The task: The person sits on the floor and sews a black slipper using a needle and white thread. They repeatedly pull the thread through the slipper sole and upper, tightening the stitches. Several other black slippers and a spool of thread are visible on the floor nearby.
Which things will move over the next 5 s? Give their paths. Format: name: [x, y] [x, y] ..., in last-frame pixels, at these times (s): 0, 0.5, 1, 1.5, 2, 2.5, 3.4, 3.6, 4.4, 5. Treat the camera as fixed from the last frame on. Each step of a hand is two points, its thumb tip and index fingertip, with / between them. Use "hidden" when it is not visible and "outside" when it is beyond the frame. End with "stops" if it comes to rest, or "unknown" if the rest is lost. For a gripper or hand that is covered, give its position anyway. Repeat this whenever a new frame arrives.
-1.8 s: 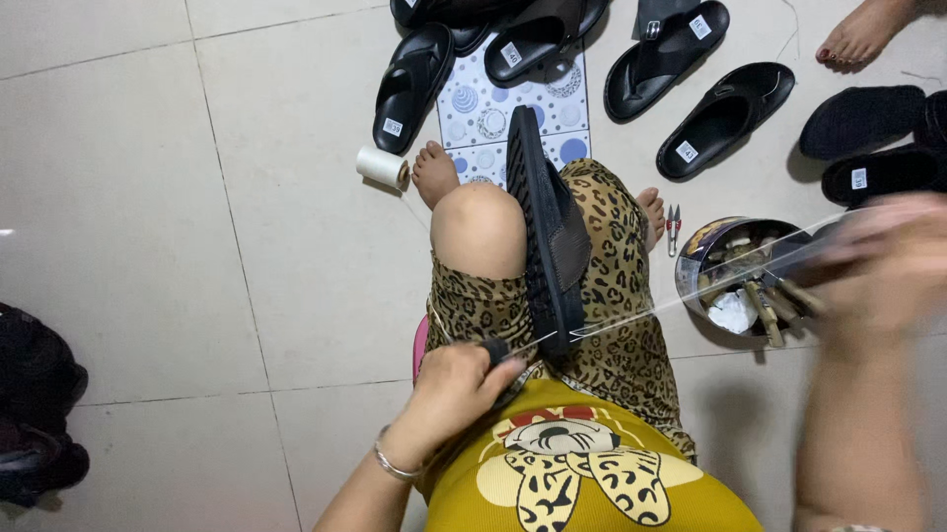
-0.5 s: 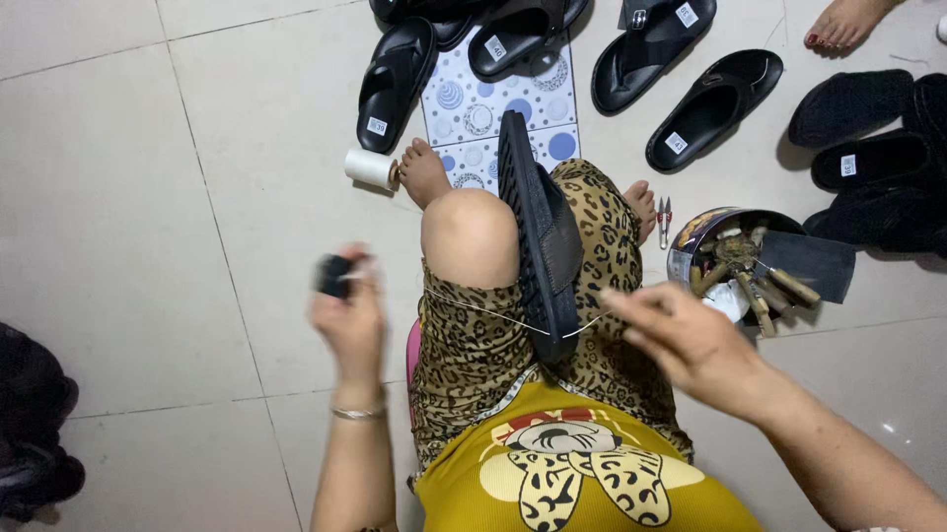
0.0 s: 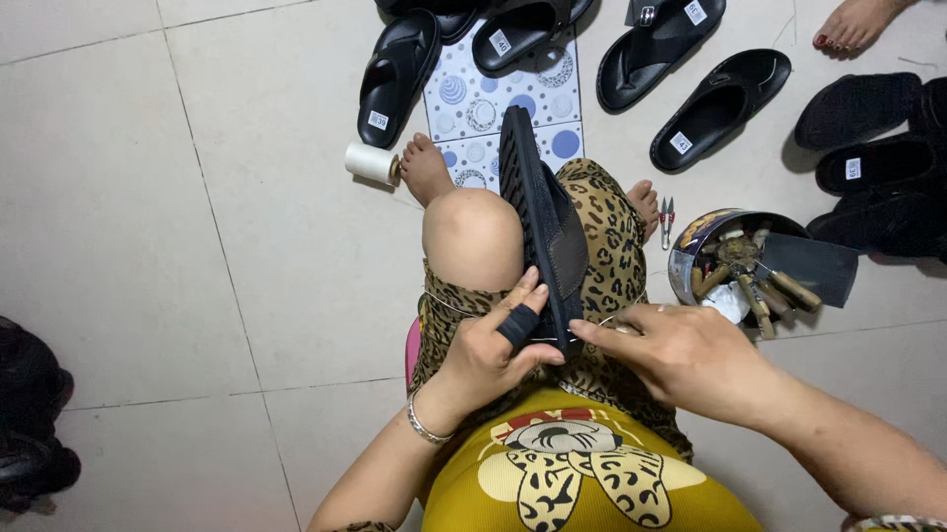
black slipper: [542, 233] [545, 237] [545, 237] [539, 236] [553, 260] [543, 250] [552, 234] stops
white thread: [550, 340] [548, 347] [575, 327] [567, 316] [591, 367] [601, 349] [616, 327] [609, 351] [561, 337] [544, 334]
hooked sewing awl: [610, 328] [585, 328] [726, 333] [678, 357] [630, 380] [598, 395] hidden hidden hidden [615, 342]
left hand: [567, 359]/[550, 292] [512, 369]/[523, 362] [510, 325]/[503, 294] [574, 357]/[532, 291] [575, 382]/[542, 317] [584, 367]/[539, 313] [531, 369]/[501, 370] [495, 392]/[516, 398] [363, 235]/[387, 251] [549, 361]/[525, 296]
right hand: [616, 346]/[580, 334] [590, 345]/[580, 321] [710, 358]/[674, 303] [856, 229]/[859, 211] [599, 388]/[597, 392] [605, 404]/[596, 396] outside unknown

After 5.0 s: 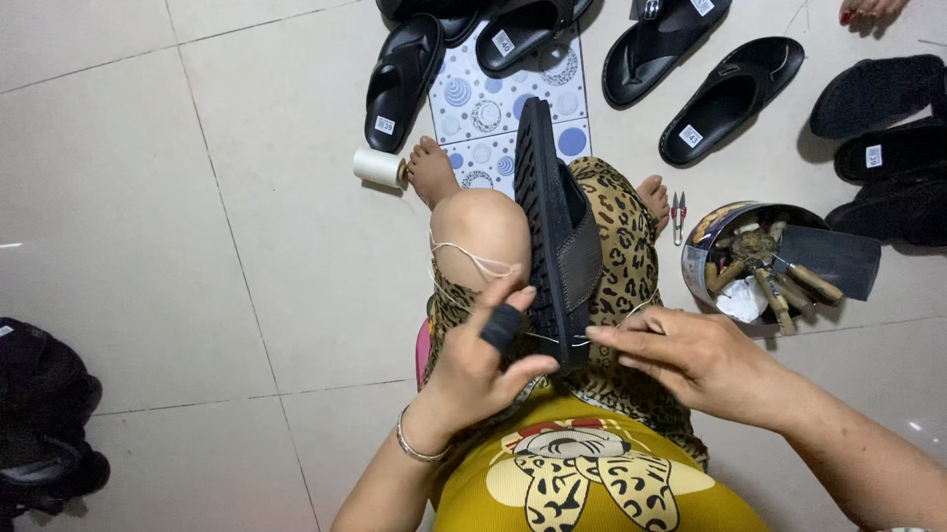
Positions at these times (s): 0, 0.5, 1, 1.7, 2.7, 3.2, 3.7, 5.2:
black slipper: [556, 233] [565, 234] [573, 246] [573, 246] [573, 246] [573, 246] [573, 246] [551, 255]
white thread: [545, 338] [545, 338] [550, 348] [578, 342] [527, 364] [529, 364] [530, 355] [608, 340]
hooked sewing awl: [621, 344] [621, 340] [602, 336] [748, 348] [658, 363] [659, 351] [656, 348] hidden
left hand: [553, 365]/[527, 300] [573, 372]/[554, 303] [526, 366]/[530, 347] [570, 393]/[533, 305] outside unknown
right hand: [628, 370]/[593, 339] [648, 360]/[592, 341] [604, 362]/[595, 328] [728, 368]/[687, 322] [630, 370]/[616, 350] [636, 362]/[625, 318] [631, 359]/[618, 325] [838, 255]/[830, 247]

